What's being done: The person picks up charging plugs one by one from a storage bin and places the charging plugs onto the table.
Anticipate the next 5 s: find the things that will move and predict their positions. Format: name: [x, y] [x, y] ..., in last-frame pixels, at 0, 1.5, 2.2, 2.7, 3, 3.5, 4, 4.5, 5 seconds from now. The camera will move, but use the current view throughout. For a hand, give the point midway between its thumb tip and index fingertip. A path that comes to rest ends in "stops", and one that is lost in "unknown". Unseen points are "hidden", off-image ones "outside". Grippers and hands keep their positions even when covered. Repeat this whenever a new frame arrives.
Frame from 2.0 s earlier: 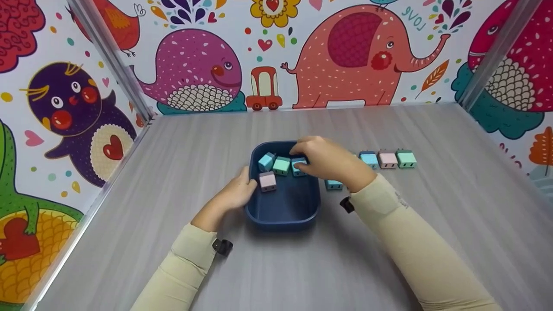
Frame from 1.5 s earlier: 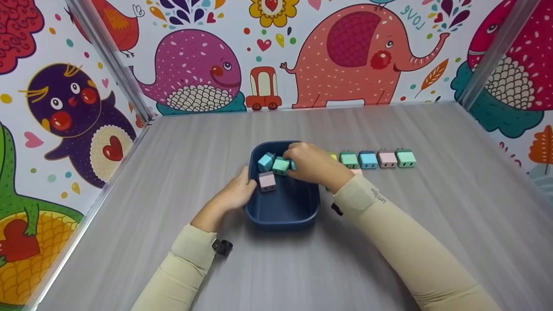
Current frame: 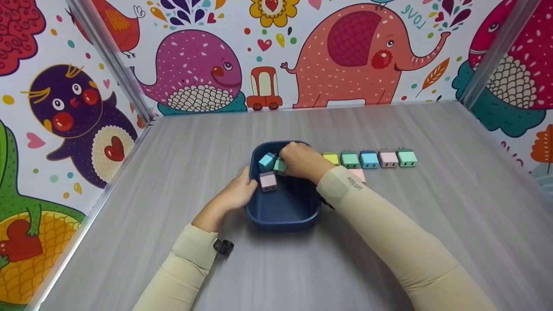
green charging plug: [280, 167] [290, 187] [289, 191] [289, 194] [287, 197] [293, 189] [312, 174] [335, 164] [359, 156]
right hand: [284, 169] [290, 183] [287, 189] [287, 193] [285, 197] [290, 193] [309, 179] [332, 171] [356, 162]

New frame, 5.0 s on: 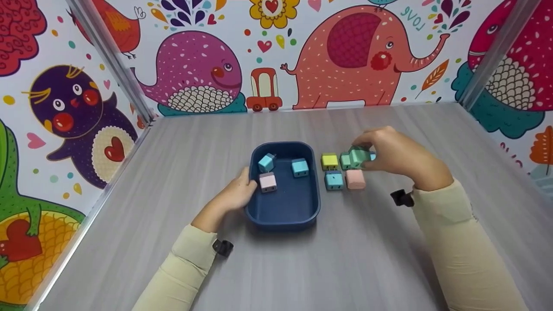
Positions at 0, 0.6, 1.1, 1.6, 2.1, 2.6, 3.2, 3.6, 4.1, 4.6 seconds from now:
green charging plug: [359, 157] [375, 160] [376, 171] [375, 179] stops
right hand: [355, 163] [370, 166] [373, 175] [373, 181] stops

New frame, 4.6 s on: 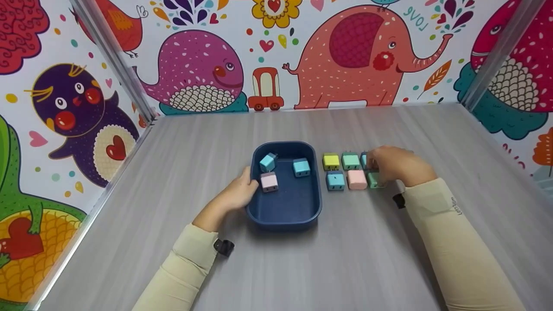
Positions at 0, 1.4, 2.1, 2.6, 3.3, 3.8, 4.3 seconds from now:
right hand: [373, 182] [374, 158] [343, 159] [311, 166] [296, 173] stops

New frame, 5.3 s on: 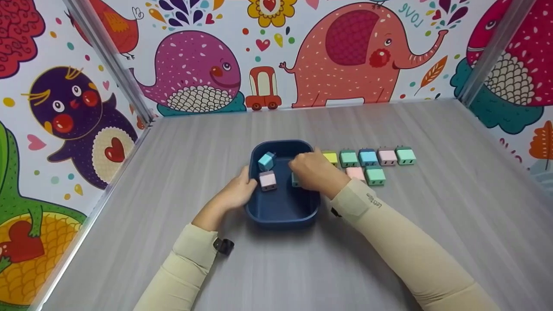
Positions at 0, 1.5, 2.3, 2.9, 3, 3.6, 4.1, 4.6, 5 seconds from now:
blue charging plug: [296, 180] [291, 186] [310, 171] [338, 162] [343, 159] [378, 155] [392, 161] [394, 169] [395, 174]
right hand: [297, 177] [290, 188] [308, 176] [333, 169] [338, 167] [373, 162] [385, 166] [390, 172] [392, 175]

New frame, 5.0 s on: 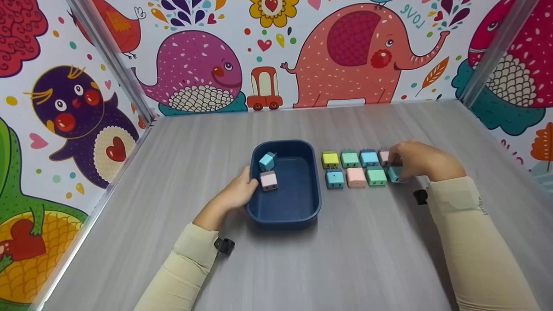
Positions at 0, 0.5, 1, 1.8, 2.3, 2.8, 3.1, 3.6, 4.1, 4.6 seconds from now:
right hand: [393, 176] [392, 179] [390, 178] [392, 177] [391, 177] [392, 177] [391, 177] [391, 176] [392, 165] [385, 155]

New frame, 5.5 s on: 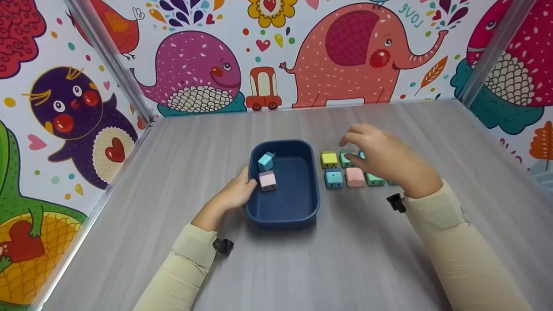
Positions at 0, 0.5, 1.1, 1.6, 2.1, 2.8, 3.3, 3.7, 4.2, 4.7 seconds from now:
pale pink charging plug: [268, 181] [268, 181] [268, 181] [267, 181] [265, 182] [273, 192] [281, 197] [284, 198] [290, 183] [313, 166]
right hand: [342, 159] [302, 179] [275, 188] [276, 190] [266, 190] [271, 191] [278, 196] [282, 200] [286, 188] [310, 174]

